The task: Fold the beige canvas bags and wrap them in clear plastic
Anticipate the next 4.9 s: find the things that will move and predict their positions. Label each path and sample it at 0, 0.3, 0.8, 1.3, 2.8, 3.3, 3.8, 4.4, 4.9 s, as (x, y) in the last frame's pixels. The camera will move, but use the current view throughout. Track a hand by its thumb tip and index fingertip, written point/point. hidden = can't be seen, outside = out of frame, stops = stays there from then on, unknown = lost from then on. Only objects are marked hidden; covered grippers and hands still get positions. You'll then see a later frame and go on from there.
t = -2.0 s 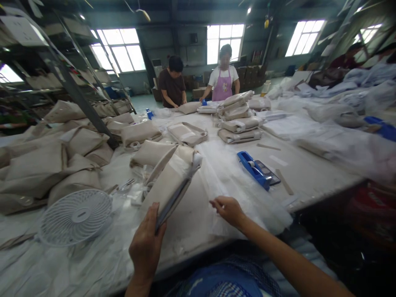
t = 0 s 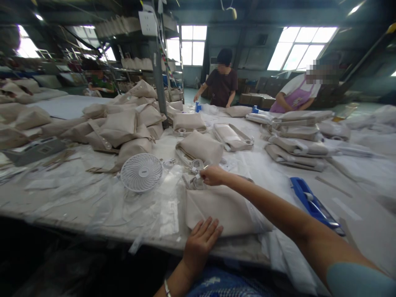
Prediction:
beige bag with white band: (224, 210) (227, 210) (224, 212) (230, 209) (219, 202) (223, 205) (227, 209) (231, 211) (230, 211)
translucent plastic wrapping strip: (199, 175) (200, 176) (207, 205) (210, 219) (210, 208) (211, 217) (212, 227) (210, 222) (212, 221)
left hand: (213, 237)/(223, 228) (213, 237)/(223, 229) (208, 235)/(216, 227) (205, 231)/(206, 221) (203, 228)/(209, 219) unknown
right hand: (206, 181)/(204, 179) (200, 173)/(197, 171) (215, 204)/(204, 194) (219, 237)/(212, 239) unknown

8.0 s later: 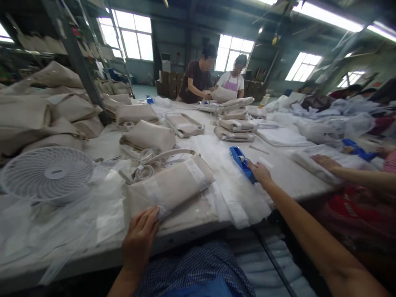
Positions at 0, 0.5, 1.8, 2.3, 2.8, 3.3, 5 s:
beige bag with white band: (170, 186) (169, 184) (167, 186) (168, 188) (172, 186) (169, 187) (264, 150)
left hand: (157, 219)/(158, 207) (158, 219)/(159, 207) (154, 219)/(158, 209) (154, 220)/(158, 208) (154, 220)/(158, 206) (151, 205)/(149, 192) (168, 156)/(163, 148)
right hand: (247, 162)/(248, 166) (263, 164)/(262, 164) (160, 202)/(164, 201) (152, 192)/(150, 180) (170, 201)/(175, 217) (176, 198)/(162, 211) unknown

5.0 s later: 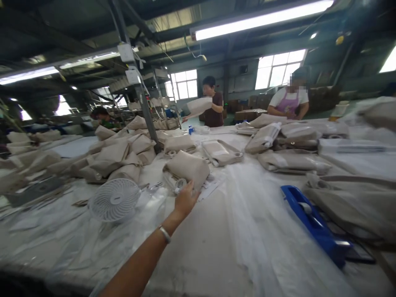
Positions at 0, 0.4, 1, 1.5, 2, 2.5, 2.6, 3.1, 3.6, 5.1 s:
beige bag with coiled strap: (187, 170) (190, 169) (200, 211) (192, 217) (198, 213) (200, 215) (204, 215) (199, 212) (199, 215) (185, 229)
left hand: (199, 192)/(195, 181) (193, 184)/(194, 176) (185, 229)/(184, 199) (181, 233)/(191, 207) (186, 228)/(195, 217) (196, 233)/(201, 219) (196, 238)/(203, 225) (192, 239)/(205, 227) (163, 244)/(179, 222) (192, 252)/(202, 228)

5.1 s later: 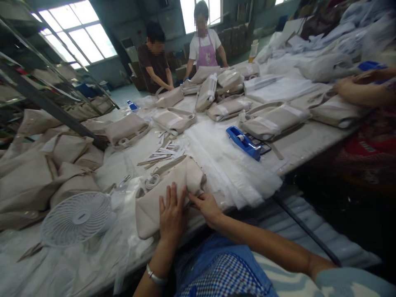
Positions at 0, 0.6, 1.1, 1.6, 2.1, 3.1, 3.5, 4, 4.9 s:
beige bag with coiled strap: (170, 196) (173, 196) (174, 195) (152, 188) (142, 177) (144, 186) (159, 179) (162, 177) (165, 195)
left hand: (182, 206)/(181, 188) (176, 211)/(183, 188) (177, 209)/(180, 186) (177, 190)/(180, 180) (170, 176)/(168, 165) (160, 157)/(158, 159) (119, 182)/(123, 168) (126, 200)/(127, 195) (160, 213)/(154, 197)

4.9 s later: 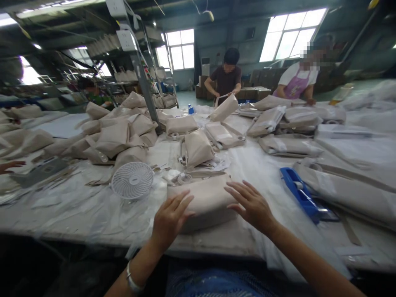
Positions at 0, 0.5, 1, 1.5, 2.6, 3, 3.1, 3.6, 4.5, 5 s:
white foam roll: hidden hidden hidden hidden (294, 292) (353, 291) (314, 275) (208, 219) (220, 215) (228, 212)
left hand: (191, 214)/(194, 197) (190, 214)/(204, 201) (190, 217)/(204, 203) (210, 218)/(210, 202) (213, 220)/(214, 201) (200, 214)/(211, 201) (196, 213)/(211, 200) (207, 217)/(210, 198) (200, 217)/(215, 206) (202, 215)/(208, 202)
right hand: (230, 205)/(224, 190) (227, 207)/(211, 199) (209, 207)/(206, 191) (234, 242)/(227, 233) outside/(304, 288) outside/(339, 274) (302, 292)/(289, 259) (220, 216)/(214, 212) (232, 222)/(226, 217) (223, 220)/(228, 220)

